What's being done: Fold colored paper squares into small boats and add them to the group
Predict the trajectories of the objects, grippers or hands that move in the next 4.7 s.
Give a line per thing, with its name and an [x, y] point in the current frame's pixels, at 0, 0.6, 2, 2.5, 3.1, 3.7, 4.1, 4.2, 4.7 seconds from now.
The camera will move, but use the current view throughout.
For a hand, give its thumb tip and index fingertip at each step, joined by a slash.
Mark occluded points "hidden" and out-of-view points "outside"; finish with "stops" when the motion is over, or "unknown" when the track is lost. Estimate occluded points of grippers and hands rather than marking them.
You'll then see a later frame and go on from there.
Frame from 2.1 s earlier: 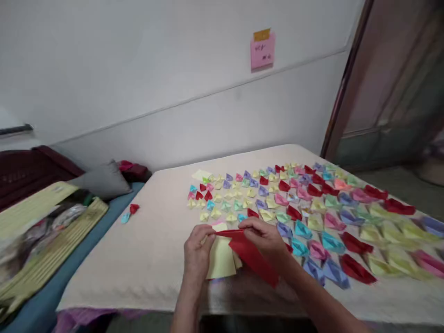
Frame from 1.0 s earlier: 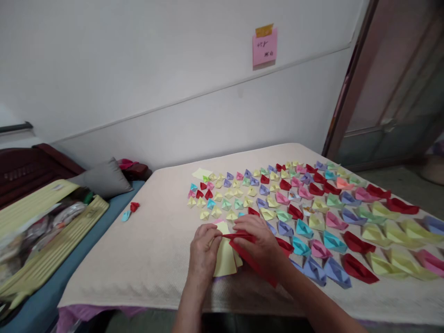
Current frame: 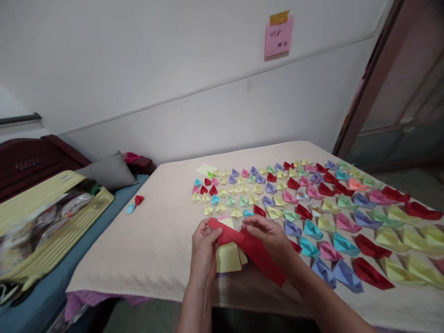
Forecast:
red paper square being folded: [228, 234] [243, 231] [235, 242] [236, 245] [233, 244] [234, 241] [236, 252] [235, 250] [233, 247]
left hand: [223, 227]/[216, 220] [223, 222]/[225, 224] [234, 229]/[230, 227] [231, 230]/[233, 234] [227, 225]/[231, 236] [232, 229]/[225, 226] [225, 230]/[227, 231] [226, 230]/[228, 232] [229, 227]/[229, 229]
right hand: [246, 227]/[243, 227] [246, 227]/[246, 230] [235, 236]/[230, 235] [234, 237]/[232, 241] [235, 240]/[229, 233] [235, 237]/[230, 232] [233, 240]/[226, 235] stops

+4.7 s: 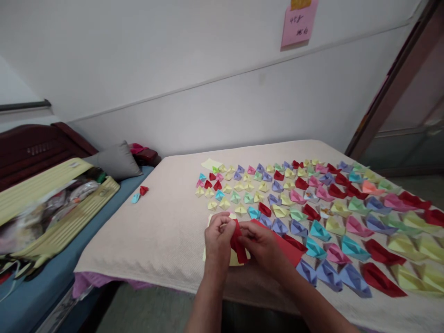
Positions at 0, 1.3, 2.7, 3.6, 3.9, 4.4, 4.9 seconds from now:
red paper square being folded: [238, 242] [241, 238] [240, 241] [239, 242] [239, 244] [236, 242] [243, 228]
left hand: [234, 222]/[234, 224] [232, 220]/[232, 223] [231, 227]/[227, 220] [222, 220]/[224, 216] [236, 226]/[229, 218] [230, 223]/[225, 218] [228, 221]/[227, 219]
right hand: [237, 235]/[233, 231] [245, 232]/[240, 224] [242, 233]/[238, 223] unknown

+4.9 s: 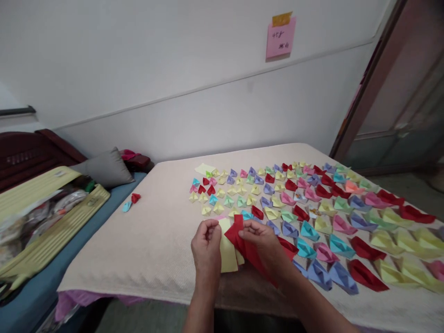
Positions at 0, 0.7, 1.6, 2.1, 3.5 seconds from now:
red paper square being folded: [236, 232] [232, 241] [233, 238] [231, 248] [232, 245]
left hand: [220, 226]/[219, 225] [222, 230]/[224, 226] [227, 230]/[234, 233] [225, 227]/[228, 234] [223, 228]/[224, 230]
right hand: [239, 232]/[240, 229] [236, 240]/[231, 236] [233, 235]/[230, 235] [230, 242]/[226, 239] [234, 243]/[229, 231]

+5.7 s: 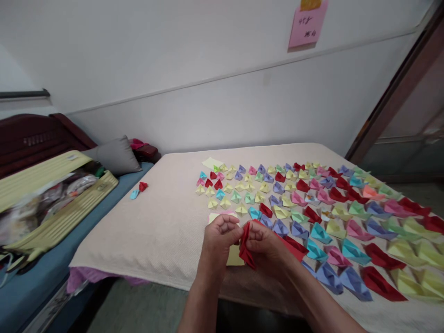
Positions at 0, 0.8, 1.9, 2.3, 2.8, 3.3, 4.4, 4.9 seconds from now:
red paper square being folded: [245, 244] [245, 247] [237, 233] [236, 230] [237, 222] [246, 228] [245, 225] [247, 228]
left hand: [243, 228]/[238, 223] [237, 239]/[238, 226] [228, 221]/[222, 214] [226, 218]/[221, 212] [226, 217]/[220, 207] [244, 231]/[239, 210] [244, 229]/[236, 211] [247, 230]/[243, 219]
right hand: [244, 244]/[243, 235] [246, 242]/[247, 235] [249, 235]/[253, 231] [252, 231]/[255, 228] [255, 234]/[248, 232] [256, 231]/[249, 228] [248, 233]/[248, 222] [252, 230]/[248, 220]

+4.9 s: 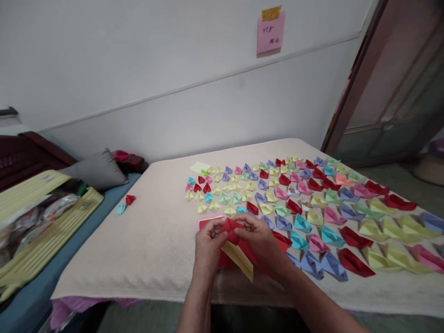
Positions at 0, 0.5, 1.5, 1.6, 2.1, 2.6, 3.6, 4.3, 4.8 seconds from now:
left hand: [231, 232]/[227, 222] [233, 233]/[230, 228] [231, 230]/[221, 219] [230, 229]/[219, 216] [235, 230]/[231, 227] [219, 224]/[222, 237] [230, 229]/[231, 224] [229, 230]/[227, 228] [225, 233]/[227, 230]
right hand: [236, 231]/[232, 222] [234, 232]/[235, 230] [237, 229]/[238, 226] [237, 229]/[238, 226] [235, 229]/[241, 223] unknown

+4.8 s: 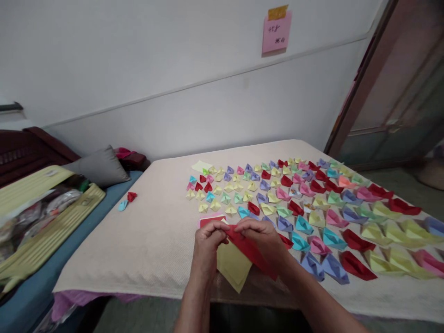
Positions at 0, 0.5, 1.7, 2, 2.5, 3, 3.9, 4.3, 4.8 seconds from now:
left hand: [226, 232]/[229, 229] [227, 231]/[218, 223] [239, 232]/[236, 237] [237, 231]/[232, 232] [228, 227]/[231, 236] [238, 233]/[235, 243] [231, 231]/[229, 239] [227, 228]/[225, 239] [232, 231]/[230, 239]
right hand: [241, 231]/[237, 234] [241, 229]/[238, 226] [238, 228]/[238, 237] [237, 229]/[238, 237] [236, 230]/[238, 239] [239, 225]/[239, 231] [240, 227]/[237, 225] [238, 230]/[232, 224] [238, 229]/[242, 232]

